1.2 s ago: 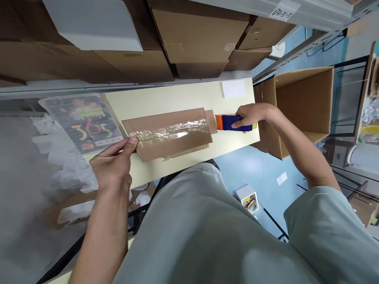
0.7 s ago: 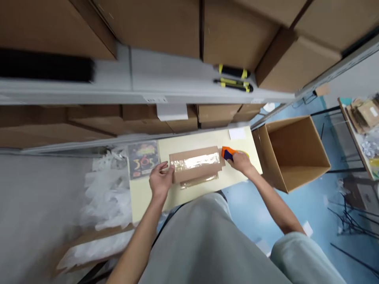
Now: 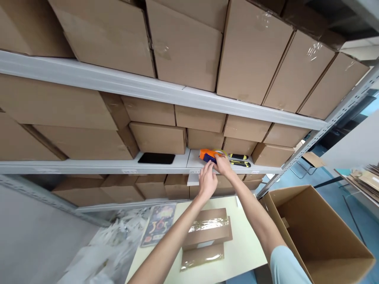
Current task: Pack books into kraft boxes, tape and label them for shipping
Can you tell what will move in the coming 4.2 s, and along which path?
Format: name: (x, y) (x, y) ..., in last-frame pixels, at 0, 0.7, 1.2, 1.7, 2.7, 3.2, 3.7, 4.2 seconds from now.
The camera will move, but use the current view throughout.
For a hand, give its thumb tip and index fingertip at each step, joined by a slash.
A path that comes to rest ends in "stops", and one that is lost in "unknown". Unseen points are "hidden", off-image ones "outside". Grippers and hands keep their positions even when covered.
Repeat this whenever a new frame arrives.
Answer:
small kraft box with white label: (205, 235) (211, 230) (212, 230) (211, 230) (211, 232) (210, 232) (213, 229) (214, 228)
left hand: (212, 174)/(215, 164) (184, 241)/(183, 230) (206, 224)/(192, 221) (196, 224)/(196, 228) (185, 264)/(187, 261) (189, 221)/(189, 219) (184, 239)/(187, 235) (202, 236)/(205, 239)
right hand: (212, 163)/(214, 159) (225, 225)/(231, 213) (218, 219)/(231, 211) unknown

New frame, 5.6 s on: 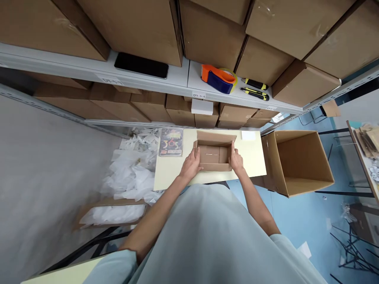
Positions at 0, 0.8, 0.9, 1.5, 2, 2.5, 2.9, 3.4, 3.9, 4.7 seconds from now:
plastic-wrapped dark book marked 365: (171, 142) (171, 142) (171, 142) (171, 140) (155, 143) (216, 132) (220, 151) (216, 155) stops
left hand: (201, 168)/(199, 148) (189, 153)/(185, 144) (178, 150)/(175, 143) (162, 144)/(160, 143) (151, 142)/(149, 143) (207, 133)/(209, 129) (215, 149)/(218, 146) (213, 151)/(215, 151) (209, 156)/(212, 152) (205, 167)/(204, 155)
right hand: (233, 158)/(232, 141) (228, 144)/(229, 138) (215, 143)/(215, 139) (166, 153)/(175, 148) (161, 147)/(167, 146) (225, 135)/(228, 121) (230, 147)/(223, 145) (225, 148)/(222, 149) (232, 152)/(228, 148) (231, 165)/(231, 152)

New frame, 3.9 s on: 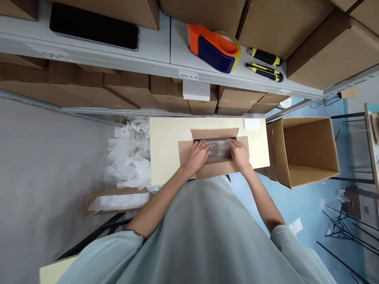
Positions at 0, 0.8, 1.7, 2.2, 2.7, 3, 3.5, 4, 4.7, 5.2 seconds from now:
small kraft box with white label: (214, 152) (215, 146) (213, 147) (210, 143) stops
orange and blue tape dispenser: (214, 49) (214, 49) (214, 49) (214, 49) (211, 51) (211, 48) (218, 122) (212, 162) (211, 168) (221, 159)
left hand: (208, 152)/(211, 146) (204, 164)/(202, 150) (196, 147)/(194, 143) (191, 141)/(193, 138) (195, 94)/(208, 85) (185, 59)/(206, 39) (203, 140)/(205, 136) (187, 159)/(191, 147) (197, 159)/(200, 160) (170, 144)/(170, 144)
right hand: (234, 147)/(229, 141) (233, 162)/(233, 147) (234, 144)/(233, 143) (231, 144)/(229, 142) (218, 68)/(222, 53) (212, 63)/(215, 49) (208, 134)/(210, 124) (207, 173)/(211, 163) (212, 181)/(217, 172) (224, 167)/(231, 164)

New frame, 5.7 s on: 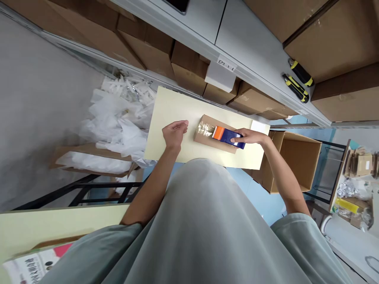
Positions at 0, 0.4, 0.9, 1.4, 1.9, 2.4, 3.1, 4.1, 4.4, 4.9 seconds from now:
small kraft box with white label: (216, 135) (217, 134) (219, 138) (220, 141) (221, 138) (219, 137) (216, 142) (225, 145) (225, 145) (223, 142)
orange and blue tape dispenser: (229, 137) (226, 136) (228, 141) (259, 161) (263, 156) (254, 152) (249, 153) (262, 54) stops
left hand: (188, 122)/(186, 123) (197, 125)/(195, 126) (203, 129)/(200, 128) (205, 132)/(201, 130) (207, 130)/(203, 128) (206, 129)/(202, 129) (202, 139)/(197, 138) (240, 114)/(244, 104) (197, 143)/(189, 135) (212, 138)/(203, 140)
right hand: (230, 143)/(232, 143) (228, 142)/(229, 142) (225, 151)/(228, 147) (262, 172)/(260, 167) (270, 165)/(264, 163) (257, 159)/(256, 156) (249, 158)/(248, 156) (270, 67)/(275, 44) (251, 136)/(259, 124) (237, 143)/(238, 137)

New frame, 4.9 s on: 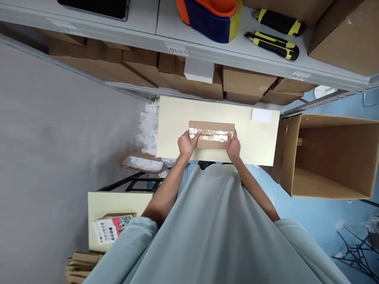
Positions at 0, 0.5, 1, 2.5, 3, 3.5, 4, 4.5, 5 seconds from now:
small kraft box with white label: (211, 135) (209, 135) (200, 125) (193, 122) stops
orange and blue tape dispenser: (209, 16) (209, 16) (209, 16) (216, 147) (223, 155) (226, 169) (228, 176) (230, 187) (231, 180)
left hand: (200, 132)/(194, 136) (188, 134)/(189, 131) (175, 138)/(179, 138) (210, 163)/(211, 159) (202, 170)/(199, 159) (205, 182)/(210, 179) (202, 192)/(210, 191) (200, 215)/(212, 218) (202, 197)/(204, 201)
right hand: (229, 134)/(235, 129) (230, 136)/(230, 135) (218, 143)/(218, 143) (211, 161)/(211, 154) (221, 170)/(222, 162) (230, 179)/(227, 172) (232, 183)/(229, 179) (235, 194)/(231, 188) (237, 190)/(237, 183)

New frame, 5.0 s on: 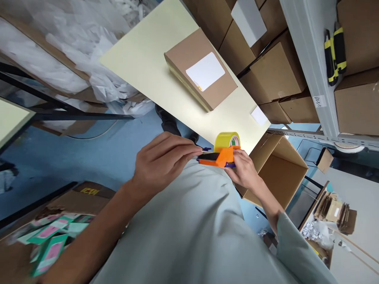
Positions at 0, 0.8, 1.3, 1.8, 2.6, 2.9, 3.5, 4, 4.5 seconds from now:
small kraft box with white label: (201, 69) (201, 69) (201, 69) (198, 65) (203, 78) (206, 79) (194, 91) stops
orange and blue tape dispenser: (222, 154) (230, 131) (224, 134) (211, 138) (233, 134) (231, 109) (188, 122) (214, 140) (225, 111)
left hand: (196, 148)/(201, 153) (194, 95)/(194, 99) (187, 96)/(186, 91) (206, 93)/(192, 81) (202, 96)/(193, 86) (206, 99)/(197, 89) (184, 75)/(184, 63) (190, 81)/(187, 65) (187, 78)/(188, 65)
right hand: (223, 168)/(224, 162) (219, 135)/(223, 137) (216, 137)/(220, 138) (207, 139)/(211, 139) (236, 140)/(238, 140) (243, 112)/(239, 121) (200, 131)/(193, 125) (222, 145)/(218, 141) (234, 118)/(232, 118)

